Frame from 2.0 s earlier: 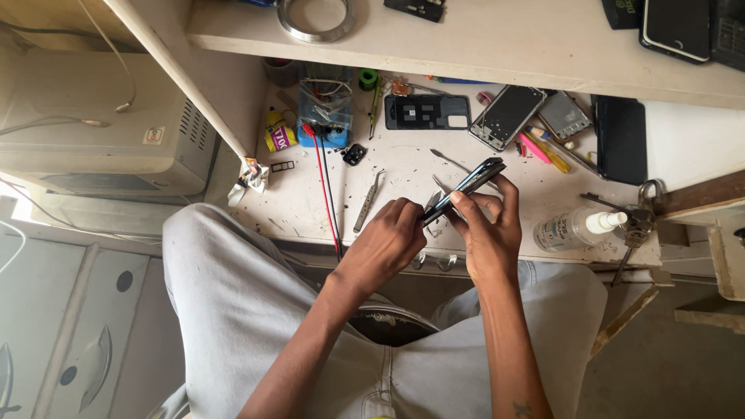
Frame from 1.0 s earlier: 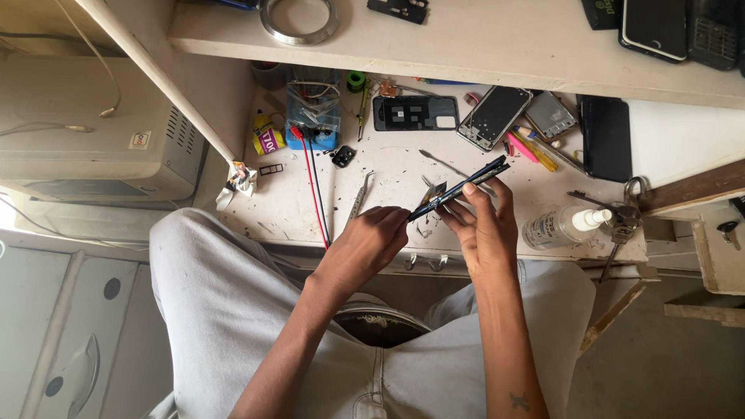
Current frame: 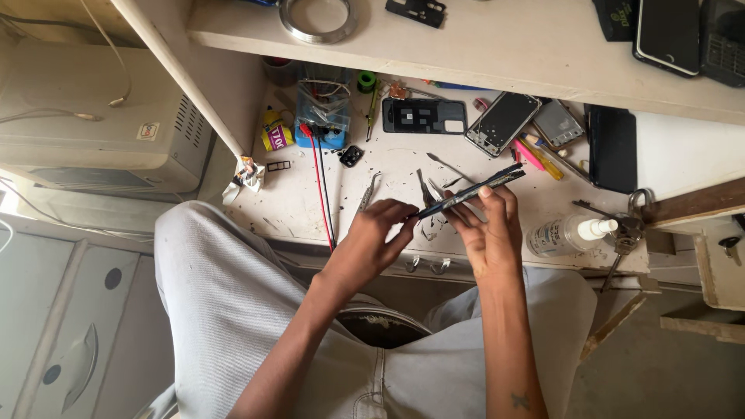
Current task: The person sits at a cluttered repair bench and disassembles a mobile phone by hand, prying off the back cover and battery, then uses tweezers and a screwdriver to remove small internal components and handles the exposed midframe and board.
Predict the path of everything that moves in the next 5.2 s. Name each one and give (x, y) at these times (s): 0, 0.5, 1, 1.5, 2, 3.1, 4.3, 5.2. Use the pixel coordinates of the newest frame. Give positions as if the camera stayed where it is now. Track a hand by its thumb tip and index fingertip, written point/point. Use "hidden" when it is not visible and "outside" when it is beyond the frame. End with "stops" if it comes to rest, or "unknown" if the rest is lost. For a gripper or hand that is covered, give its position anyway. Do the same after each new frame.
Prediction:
left hand: (414, 224)/(417, 212) (412, 228)/(416, 213) (413, 242)/(415, 219) (412, 255)/(422, 223) (424, 256)/(424, 226) (415, 255)/(410, 246) (410, 256)/(401, 250) (414, 260)/(411, 229)
right hand: (486, 192)/(487, 181) (489, 201)/(478, 181) (489, 213)/(485, 175) (487, 214)/(485, 182) (491, 206)/(472, 187) (491, 202)/(482, 197) (481, 205)/(486, 185) (478, 209)/(478, 190)

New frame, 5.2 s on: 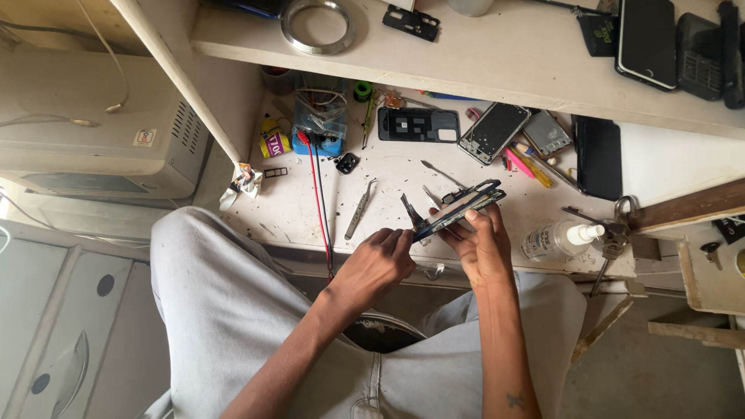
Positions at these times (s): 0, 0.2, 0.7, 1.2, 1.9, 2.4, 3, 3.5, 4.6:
opened smartphone with exposed battery: (456, 211) (457, 213) (417, 212) (407, 201) (412, 210) (390, 220) (381, 229) (378, 233) (371, 230)
left hand: (409, 265)/(406, 235) (409, 261)/(411, 231) (412, 223)/(393, 184) (399, 222)/(397, 208) (403, 229)/(401, 219) (388, 216)/(379, 187) (375, 210)/(369, 174) (371, 203)/(371, 180) (370, 201)/(364, 165)
right hand: (472, 216)/(471, 197) (471, 215)/(475, 191) (401, 248)/(434, 189) (402, 234)/(430, 195) (417, 223)/(427, 189) (396, 240)/(406, 195) (384, 255)/(395, 206) (381, 258)/(392, 208) (375, 245)/(376, 206)

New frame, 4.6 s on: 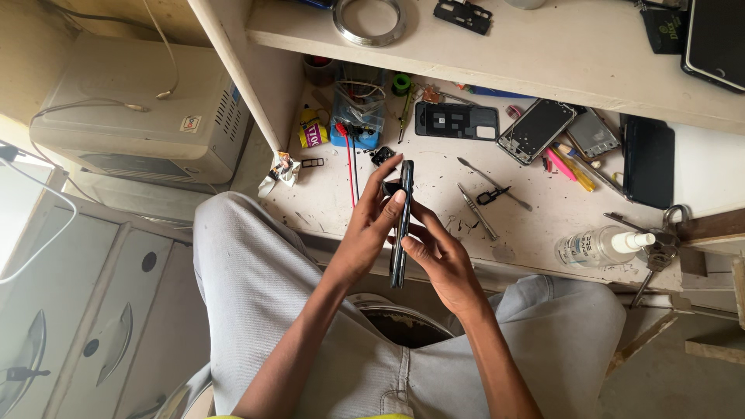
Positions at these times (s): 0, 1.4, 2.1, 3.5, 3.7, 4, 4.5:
opened smartphone with exposed battery: (402, 225) (414, 268) (425, 274) (410, 268) (403, 262) (409, 263) (410, 258)
small black camera lens cover: (382, 156) (379, 155) (405, 153) stops
left hand: (403, 196)/(397, 159) (417, 224)/(428, 228) (435, 236)/(433, 248) (414, 224)/(422, 231) (409, 220)/(414, 227) (410, 221)/(416, 228) (411, 216)/(415, 220)
right hand: (404, 240)/(407, 201) (394, 176)/(387, 163) (369, 198)/(358, 167) (491, 229)/(500, 215) (462, 225)/(464, 214) (454, 223)/(455, 218) (453, 220)/(455, 216)

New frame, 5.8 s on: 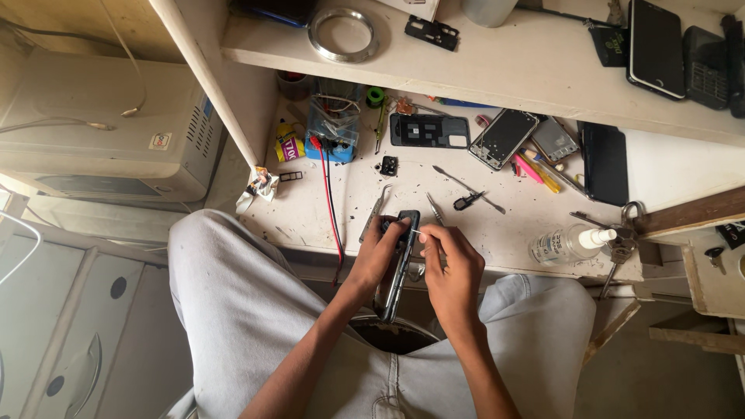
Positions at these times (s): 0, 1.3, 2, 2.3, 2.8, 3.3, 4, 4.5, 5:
opened smartphone with exposed battery: (398, 265) (402, 265) (403, 259) (409, 260) (415, 262) (411, 257) (408, 261) (412, 259) (430, 232)
small SIM ejector pin: (416, 232) (426, 238) (429, 236) (430, 236) (436, 235) hidden hidden hidden hidden
left hand: (402, 222)/(400, 228) (413, 229)/(392, 221) (412, 224)/(385, 212) (415, 224)/(389, 210) (421, 233)/(393, 214) (419, 228)/(390, 210) (401, 218)/(400, 213) (397, 209)/(419, 215) (389, 202)/(404, 195)
right hand: (425, 238)/(425, 227) (437, 242)/(433, 234) (434, 239)/(434, 228) (436, 237)/(439, 229) (442, 236)/(444, 234) (439, 236)/(442, 229) (454, 232)/(446, 228) (446, 239)/(408, 259) (461, 233)/(419, 233)

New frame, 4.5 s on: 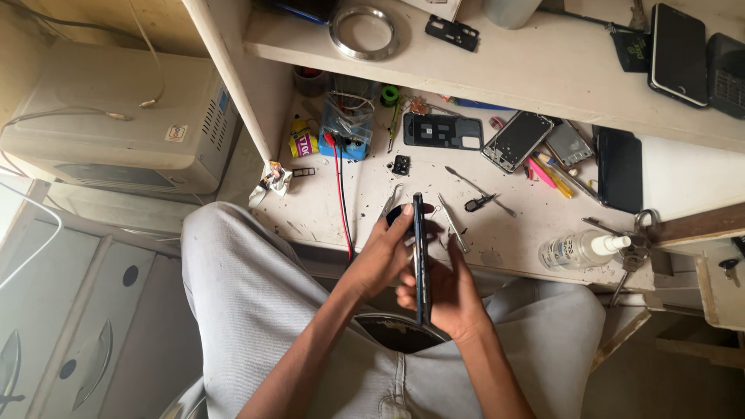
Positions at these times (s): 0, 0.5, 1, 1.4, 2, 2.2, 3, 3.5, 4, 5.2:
opened smartphone with exposed battery: (420, 258) (439, 233) (429, 234) (423, 234) (416, 236) (416, 236) (424, 232) (424, 233) (427, 231) (473, 219)
left hand: (407, 208)/(429, 215) (400, 201)/(415, 194) (396, 198)/(402, 197) (391, 199)/(390, 200) (388, 201)/(380, 209) (386, 202)/(378, 209) (386, 190)/(386, 193) (386, 191)/(385, 199) (378, 188)/(380, 196) (344, 213)/(331, 190)
right hand: (455, 240)/(416, 259) (470, 235)/(428, 233) (461, 231)/(417, 230) (455, 230)/(414, 232) (445, 233)/(421, 228) (445, 233)/(422, 228) (454, 230)/(418, 226) (453, 229)/(418, 227) (456, 229)/(418, 229) (503, 226)/(464, 217)

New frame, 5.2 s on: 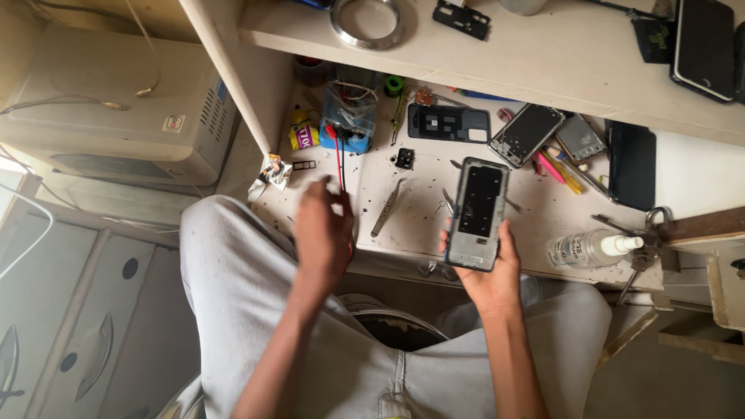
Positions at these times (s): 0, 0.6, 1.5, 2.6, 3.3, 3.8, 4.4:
opened smartphone with exposed battery: (477, 214) (420, 216) (411, 219) (361, 191) (395, 209) (396, 207) (404, 213)
metal scalpel knife: (448, 203) (448, 203) (448, 203) (458, 223) (469, 216) stops
left hand: (346, 207)/(333, 183) (421, 212)/(406, 187) (378, 193)/(435, 197) (320, 165)/(378, 156) (362, 180)/(421, 184) (356, 179)/(423, 185) (368, 183)/(415, 184)
right hand: (509, 222)/(468, 211) (427, 239)/(430, 216) (397, 259)/(424, 225) (460, 240)/(468, 239) (392, 264)/(404, 231) (386, 265)/(423, 225) (443, 231)/(413, 225)

